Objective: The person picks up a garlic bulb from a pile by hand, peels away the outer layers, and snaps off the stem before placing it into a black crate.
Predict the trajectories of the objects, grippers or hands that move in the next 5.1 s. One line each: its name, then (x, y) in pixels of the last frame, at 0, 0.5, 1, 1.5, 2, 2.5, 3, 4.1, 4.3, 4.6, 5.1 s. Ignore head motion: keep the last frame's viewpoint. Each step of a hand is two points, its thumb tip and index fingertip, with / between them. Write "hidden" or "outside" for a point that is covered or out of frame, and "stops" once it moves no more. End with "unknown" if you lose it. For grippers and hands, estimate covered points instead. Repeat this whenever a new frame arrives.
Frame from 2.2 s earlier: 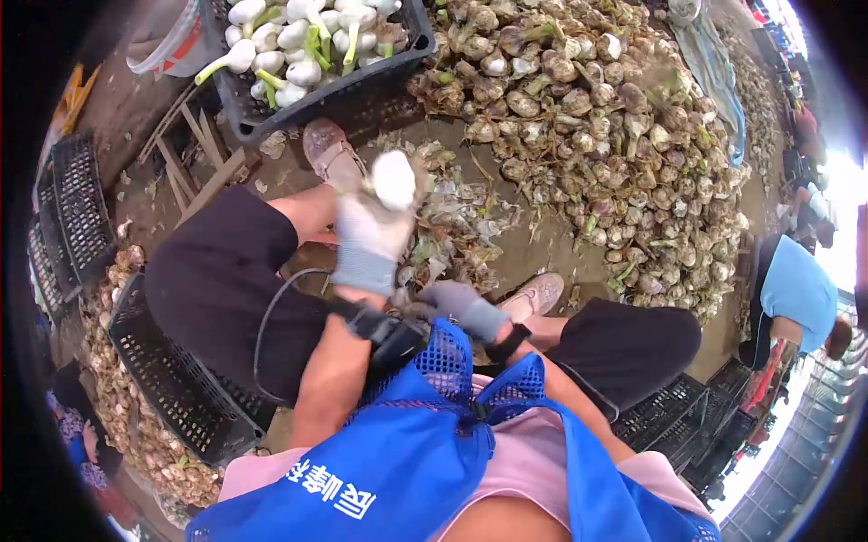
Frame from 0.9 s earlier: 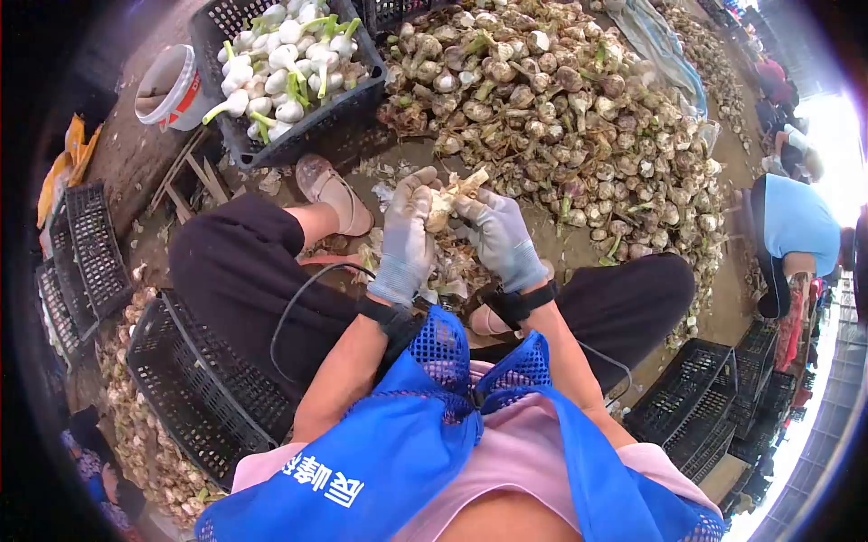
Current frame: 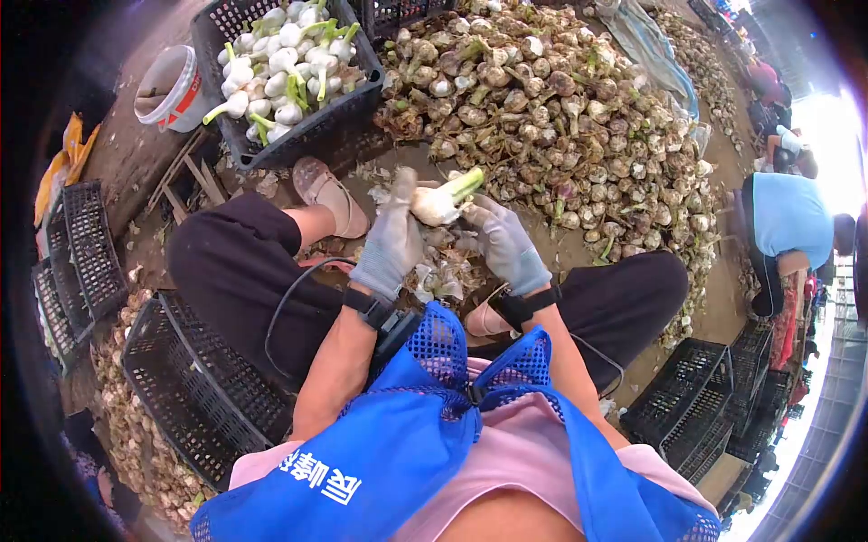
garlic bulb with green stem: (435, 205) (443, 211) (440, 204) (425, 211) (422, 210) (410, 219) (410, 215) (323, 35) stops
garlic bulb with thick green stem: hidden hidden hidden hidden hidden hidden hidden (471, 188) (461, 201) (461, 214) (448, 212)
left hand: (406, 172)/(438, 180) (444, 193)/(437, 195) (443, 193)/(446, 193) (402, 181)/(428, 173) (417, 187)/(422, 183) (384, 185)/(403, 186) (383, 193)/(402, 196) (445, 180)/(452, 168) (466, 200)/(459, 177) (466, 205)/(453, 186) (423, 189)/(445, 195)
right hand: (469, 214)/(457, 201) (460, 216)/(453, 217) (464, 211)/(464, 202) (499, 219)/(491, 209) (474, 211)/(471, 194) (426, 269)/(433, 259) (423, 228)/(429, 222) (495, 167)/(483, 162) (485, 186)/(476, 191) (489, 198)/(476, 195) (474, 213)/(467, 207)

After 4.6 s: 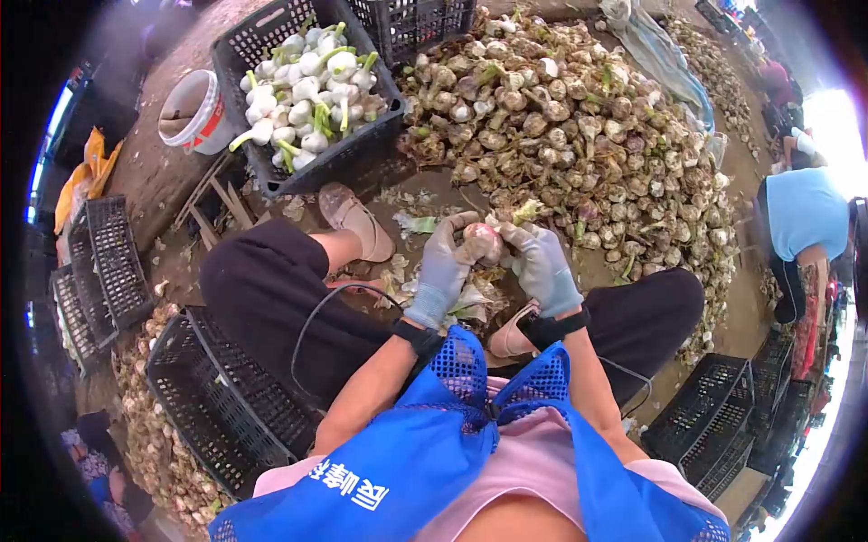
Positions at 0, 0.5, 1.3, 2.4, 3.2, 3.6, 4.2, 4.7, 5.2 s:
garlic bulb with thick green stem: (481, 243) (468, 240) (464, 229) (460, 249) (452, 222) (452, 244) (457, 246) (439, 235) (357, 175)
left hand: (486, 234)/(474, 214) (445, 218)/(467, 223) (449, 205)/(459, 206) (466, 225)/(456, 223) (425, 206)/(433, 203) (443, 209)/(436, 217) (445, 218)/(438, 223) (409, 209)/(417, 206) (386, 208)/(401, 205)
right hand: (508, 226)/(496, 223) (495, 240)/(489, 234) (501, 246)/(493, 241) (483, 243)/(474, 235) (490, 234)/(479, 225) (474, 237)/(474, 235) (475, 248)/(478, 231) (476, 238)/(475, 222) (371, 112)/(370, 111)

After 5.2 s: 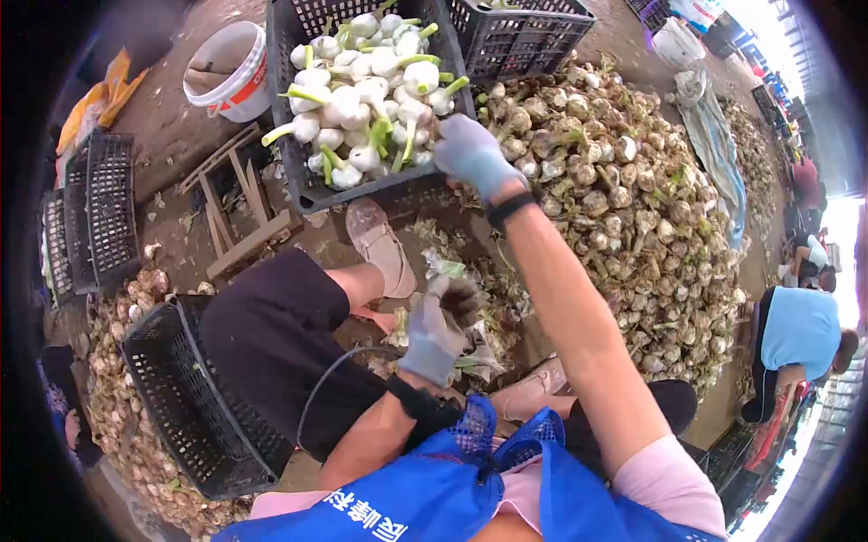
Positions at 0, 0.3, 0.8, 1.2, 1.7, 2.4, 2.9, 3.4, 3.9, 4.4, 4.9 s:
garlic bulb with thick green stem: (409, 217) (363, 161) stops
garlic bulb with short stem: hidden hidden hidden (572, 285) (548, 350) (512, 331) (522, 333) (521, 333) (505, 316) (480, 314) (545, 188)
left hand: (438, 274)/(455, 274) (437, 265)/(456, 269) (471, 277)/(485, 283) (528, 296)/(533, 284) (557, 357)/(558, 324) (499, 304)/(512, 313) (523, 320)/(530, 311) (531, 329)/(534, 317) (500, 306)/(518, 304) (466, 285)/(487, 291) (467, 283)/(473, 285)
right hand: (444, 150)/(442, 145) (424, 138)/(426, 139) (599, 186)/(610, 182) (599, 265)/(594, 264) (570, 347)/(563, 340) (536, 339)/(532, 327) (548, 343)/(541, 332) (547, 346)/(536, 336) (549, 302)/(552, 298) (514, 351)/(511, 321) (559, 204)/(546, 191)

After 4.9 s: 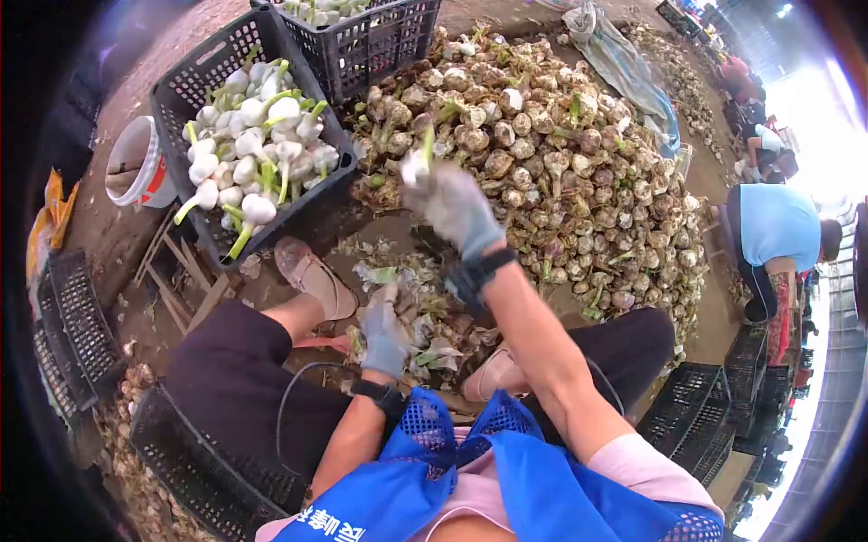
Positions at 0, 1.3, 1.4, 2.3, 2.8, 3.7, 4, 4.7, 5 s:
garlic bulb with long stem: hidden (439, 312) (443, 312) (422, 313) (421, 312) (411, 313) (410, 313) (415, 317) (407, 316)
left hand: (384, 283)/(391, 284) (451, 323)/(438, 287) (452, 323)/(434, 288) (429, 314)/(421, 284) (424, 311)/(419, 283) (386, 292)/(409, 300) (384, 289)/(414, 293) (392, 286)/(417, 299) (389, 291)/(420, 301)
right hand: (433, 178)/(421, 170) (477, 306)/(471, 291) (473, 311)/(476, 289) (446, 301)/(440, 296) (447, 302)/(438, 291) (438, 308)/(430, 304) (438, 313)/(431, 304) (447, 325)/(435, 308) (512, 241)/(508, 231)

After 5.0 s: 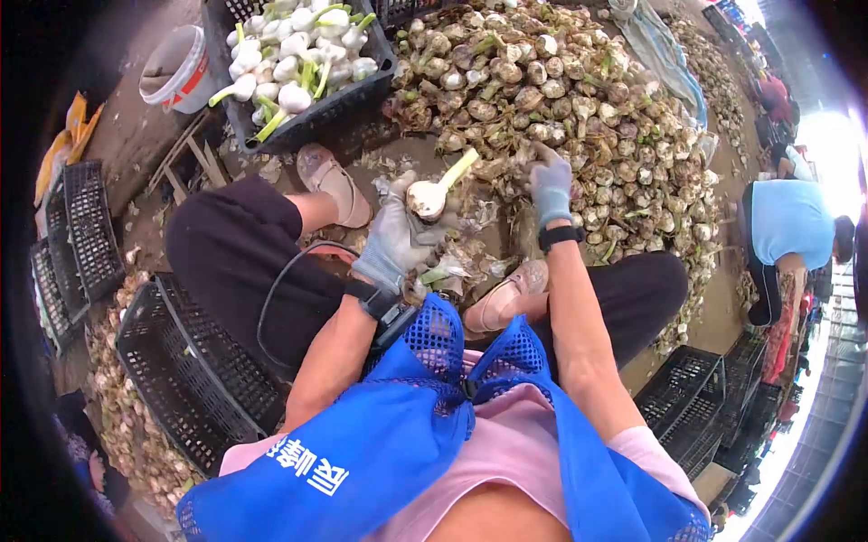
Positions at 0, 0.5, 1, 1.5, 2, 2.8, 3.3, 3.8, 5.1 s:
garlic bulb with long stem: (426, 199) (441, 209) (441, 221) (441, 224) (437, 214) (435, 212) (444, 217) (444, 221) (449, 210)
left hand: (411, 173)/(441, 185) (436, 178)/(454, 177) (444, 192)/(448, 191) (450, 195)/(449, 198) (433, 183)/(438, 189) (422, 177)/(440, 197) (439, 181)/(448, 195) (435, 187)/(462, 189) (438, 182)/(458, 177)
right hand: (536, 160)/(533, 151) (485, 191)/(474, 183) (484, 194)/(475, 189) (488, 195)/(479, 190) (458, 203)/(451, 200) (460, 202)/(452, 200) (466, 208)/(457, 204) (473, 207)/(465, 200) (490, 205)/(476, 201)

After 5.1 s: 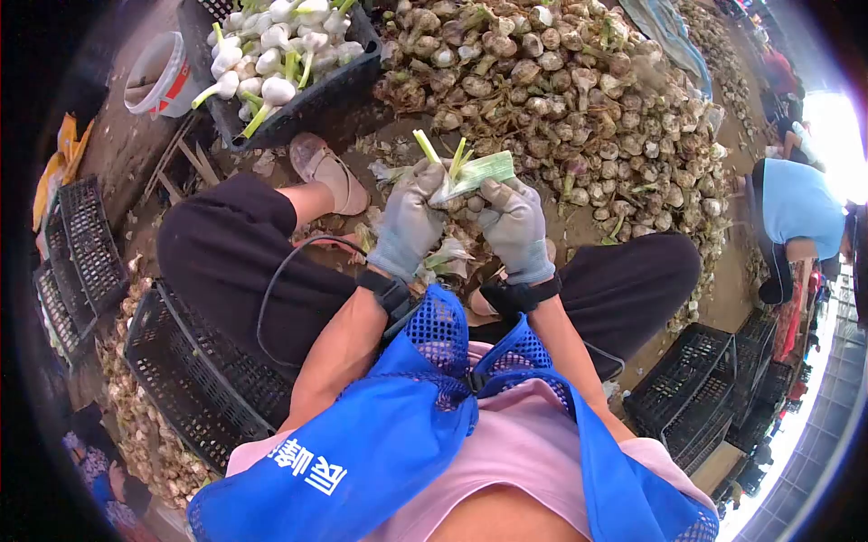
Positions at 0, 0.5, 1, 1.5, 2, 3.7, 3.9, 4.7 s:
garlic bulb with long stem: (443, 194) (440, 190) (406, 167) hidden hidden hidden hidden hidden
garlic bulb with green stem: hidden hidden hidden hidden hidden (451, 171) (453, 179) (453, 198)
left hand: (430, 165)/(451, 158) (415, 160)/(448, 160) (398, 155)/(414, 146) (442, 156)/(471, 157) (444, 174)/(453, 190) (468, 198)/(467, 174) (446, 173)/(466, 173) (438, 174)/(462, 194)
right hand: (487, 187)/(472, 183) (518, 184)/(497, 173) (542, 201)/(537, 182) (727, 294)/(728, 283) (641, 176)/(638, 159) (473, 195)/(473, 181) (457, 185)/(453, 176) (477, 198)/(476, 197)

